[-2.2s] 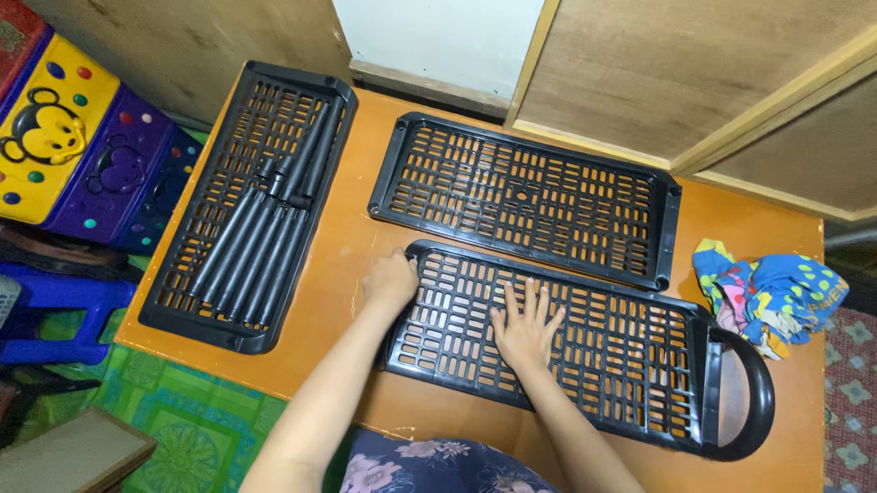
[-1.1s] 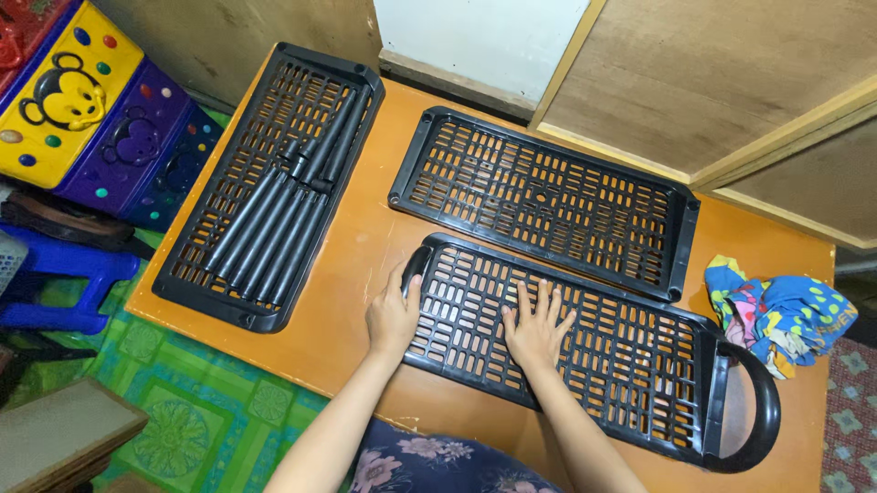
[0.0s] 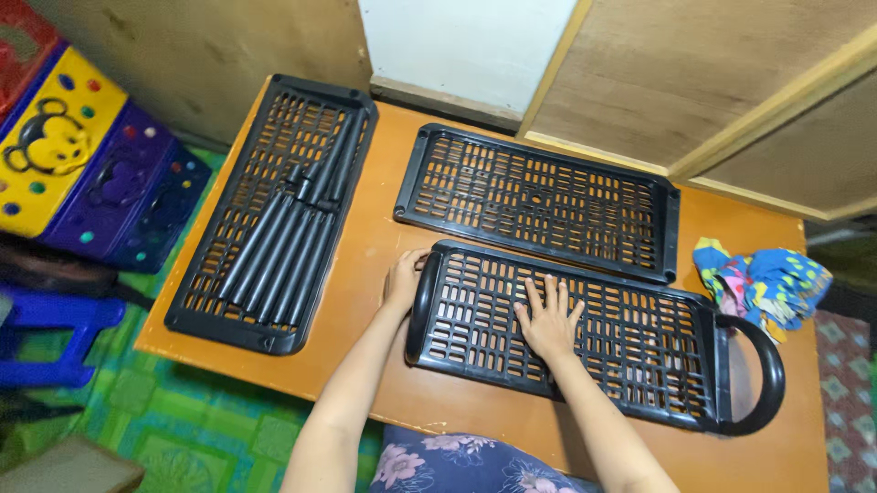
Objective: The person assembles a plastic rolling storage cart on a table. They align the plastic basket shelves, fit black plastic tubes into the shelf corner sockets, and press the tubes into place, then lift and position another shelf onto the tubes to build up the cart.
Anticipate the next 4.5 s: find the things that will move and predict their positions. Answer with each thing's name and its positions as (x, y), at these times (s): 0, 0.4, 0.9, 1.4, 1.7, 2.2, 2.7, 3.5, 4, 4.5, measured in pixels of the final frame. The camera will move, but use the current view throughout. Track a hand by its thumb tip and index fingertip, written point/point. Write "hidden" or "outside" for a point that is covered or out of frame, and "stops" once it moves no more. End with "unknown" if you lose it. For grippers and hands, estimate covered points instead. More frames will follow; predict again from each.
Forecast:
black slotted shelf with two curved handles: (566, 333) (573, 335) (573, 334) (553, 314) (547, 313) (538, 314) (536, 311) (547, 327) (583, 330) (572, 339)
left hand: (435, 260)/(434, 244) (433, 258)/(437, 249) (427, 293)/(441, 292) (417, 281)/(427, 275) (414, 273)/(430, 275) (412, 273)/(422, 281) (414, 233)/(423, 247) (405, 235)/(407, 220) (558, 304)/(563, 284) (616, 353)/(611, 323)
right hand: (516, 303)/(529, 276) (493, 305)/(505, 283) (435, 232)/(453, 193) (392, 234)/(412, 214) (397, 241)/(410, 225) (407, 219)/(413, 220) (403, 270)/(423, 254) (463, 304)/(475, 288) (762, 402)/(815, 407) (784, 398)/(795, 386)

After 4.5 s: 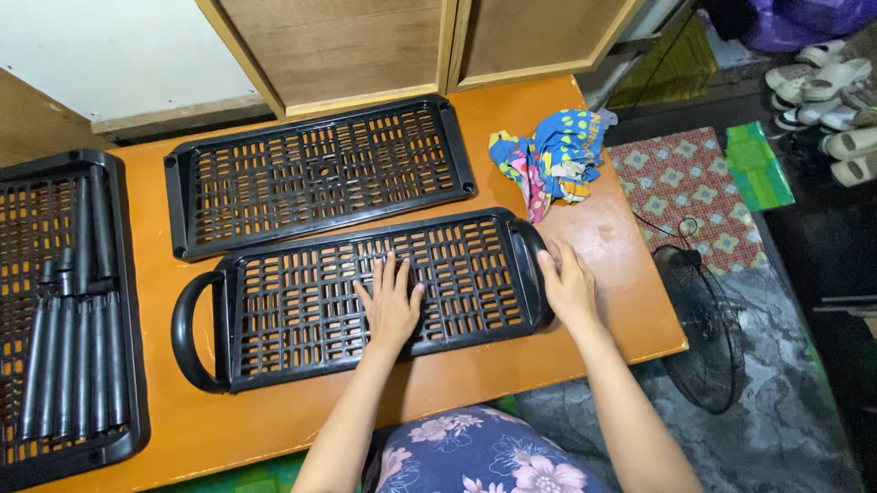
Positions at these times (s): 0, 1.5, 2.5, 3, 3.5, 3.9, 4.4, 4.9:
black slotted shelf with two curved handles: (380, 294) (372, 289) (354, 302) (344, 307) (358, 305) (363, 305) (389, 306) (420, 313)
colorful blue patterned cloth: (552, 157) (476, 90) (467, 108) stops
left hand: (418, 287)/(404, 263) (404, 276)/(389, 252) (265, 349)/(260, 339) (232, 357)/(231, 354) (141, 329)/(161, 318) (192, 329)/(204, 328) (210, 344)/(233, 332) (287, 298)/(292, 282)
right hand: (544, 254)/(554, 238) (463, 115)/(471, 99) (504, 261)/(511, 243) (373, 367)/(368, 352) (382, 368)/(385, 362) (371, 373)/(375, 374) (387, 361)/(399, 345) (419, 380)/(436, 353)

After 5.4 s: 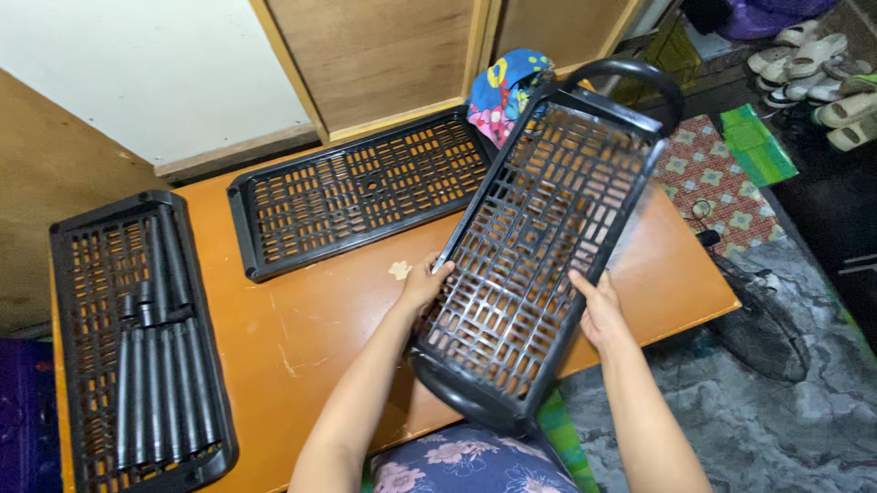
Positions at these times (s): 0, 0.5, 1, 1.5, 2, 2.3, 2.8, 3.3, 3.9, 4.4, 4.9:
black slotted shelf with two curved handles: (537, 246) (600, 211) (627, 196) (626, 196) (616, 191) (617, 189) (604, 189) stops
black slotted shelf without handles: (373, 185) (373, 185) (373, 185) (373, 185) (373, 185) (373, 185) (373, 185) (372, 186) (378, 199) (398, 226) (405, 259)
left hand: (461, 256)/(460, 247) (560, 249)/(556, 245) (607, 236)/(593, 229) (618, 245)/(595, 239) (600, 240)/(579, 228) (524, 247)/(510, 236) (356, 288)/(350, 280) (233, 265)/(207, 263) (253, 272)/(226, 266) (325, 350)/(301, 346) (284, 387)/(264, 385)
right hand: (571, 272)/(578, 263) (652, 226)/(653, 216) (682, 199)/(678, 182) (652, 232)/(643, 211) (625, 231)/(618, 210) (579, 232)/(571, 212) (430, 235)/(425, 234) (377, 239)/(374, 241) (381, 247)/(381, 245) (392, 256)/(381, 262) (422, 301)/(419, 293)

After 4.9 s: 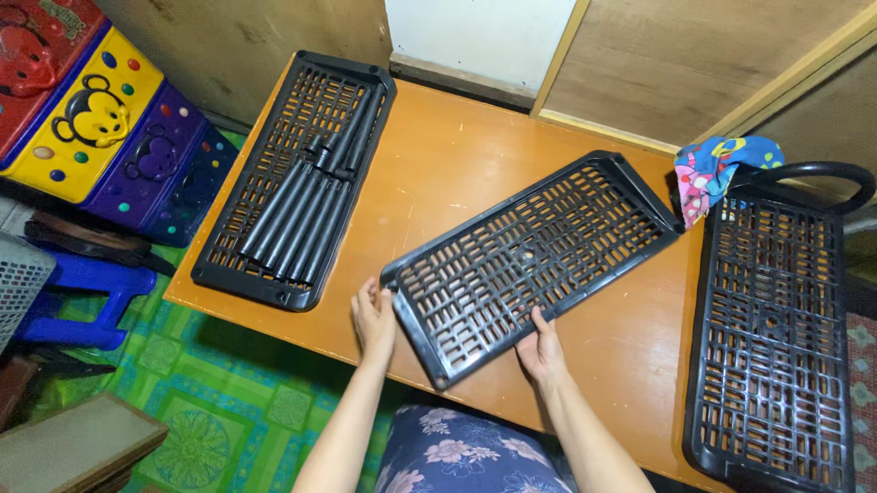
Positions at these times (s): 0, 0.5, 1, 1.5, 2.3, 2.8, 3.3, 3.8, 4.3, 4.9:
black slotted shelf without handles: (528, 256) (497, 272) (477, 255) (448, 241) (484, 254) (518, 218) (527, 229) (511, 245) (503, 255) (502, 254)
left hand: (387, 287)/(373, 275) (415, 252)/(414, 249) (420, 253)/(421, 258) (413, 262)/(411, 265) (471, 277)/(456, 267) (442, 252)/(444, 247) (399, 224)/(386, 220) (406, 243)/(398, 244) (410, 265)/(397, 270) (389, 277)/(350, 263)
right hand: (535, 302)/(536, 294) (532, 327)/(523, 311) (518, 284)/(513, 279) (542, 299)/(572, 278) (608, 328)/(609, 308) (621, 322)/(628, 309) (645, 339)/(642, 319) (636, 307)/(625, 304) (616, 295)/(624, 288) (617, 287)/(654, 266)

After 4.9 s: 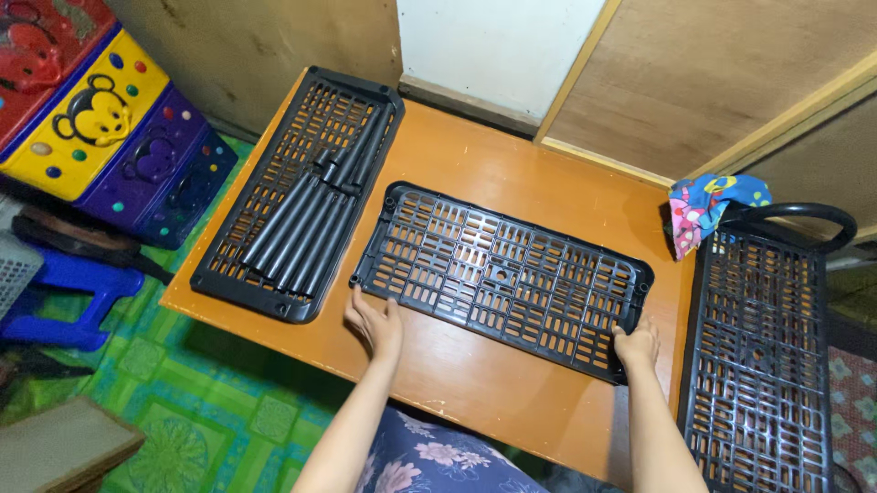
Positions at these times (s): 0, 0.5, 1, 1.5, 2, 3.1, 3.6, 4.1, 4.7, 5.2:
black slotted shelf without handles: (500, 278) (496, 268) (473, 251) (482, 254) (486, 259) (479, 251) (491, 266) (489, 257) stops
small black caster wheel: (351, 189) (351, 189) (348, 187) (352, 195) (352, 193) (360, 192) (426, 219) (395, 211) stops
left hand: (392, 298)/(353, 283) (371, 284)/(348, 263) (361, 276)/(350, 260) (365, 284)/(356, 268) (367, 284)/(357, 270) (366, 280)/(355, 264) (371, 255)/(370, 238) (374, 243)/(375, 223) stops
right hand: (612, 318)/(648, 300) (534, 257)/(537, 241) (346, 192)/(346, 176) (347, 193)/(353, 184) (356, 190)/(356, 183) (349, 189)/(362, 183) (417, 210)/(427, 217) (381, 203)/(393, 200) (388, 209)/(397, 204) (380, 201)/(393, 200)

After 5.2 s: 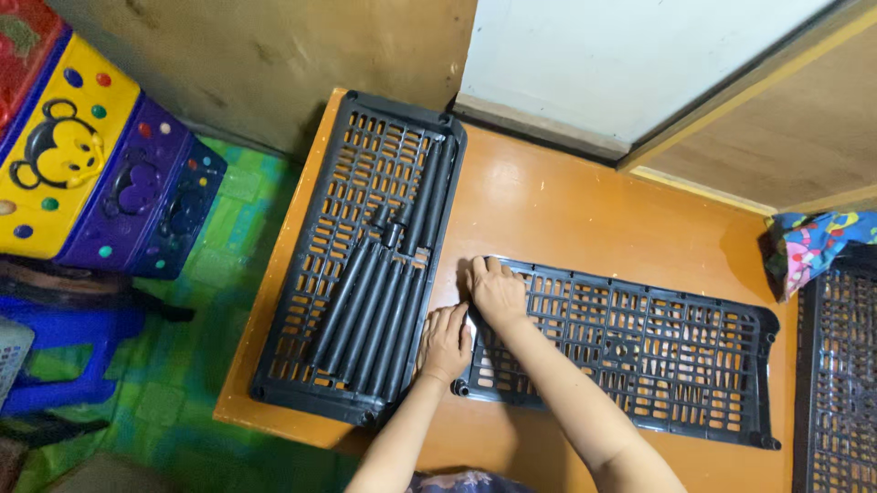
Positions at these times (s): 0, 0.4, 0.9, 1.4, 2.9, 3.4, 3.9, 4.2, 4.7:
right hand: (466, 273)/(480, 269) (497, 253)/(495, 247) (451, 246)/(461, 238) (454, 242)/(459, 244) (484, 288)/(482, 278) (496, 283)/(492, 263) (484, 291)/(476, 277) (483, 290)/(477, 276) (457, 236)/(464, 216)

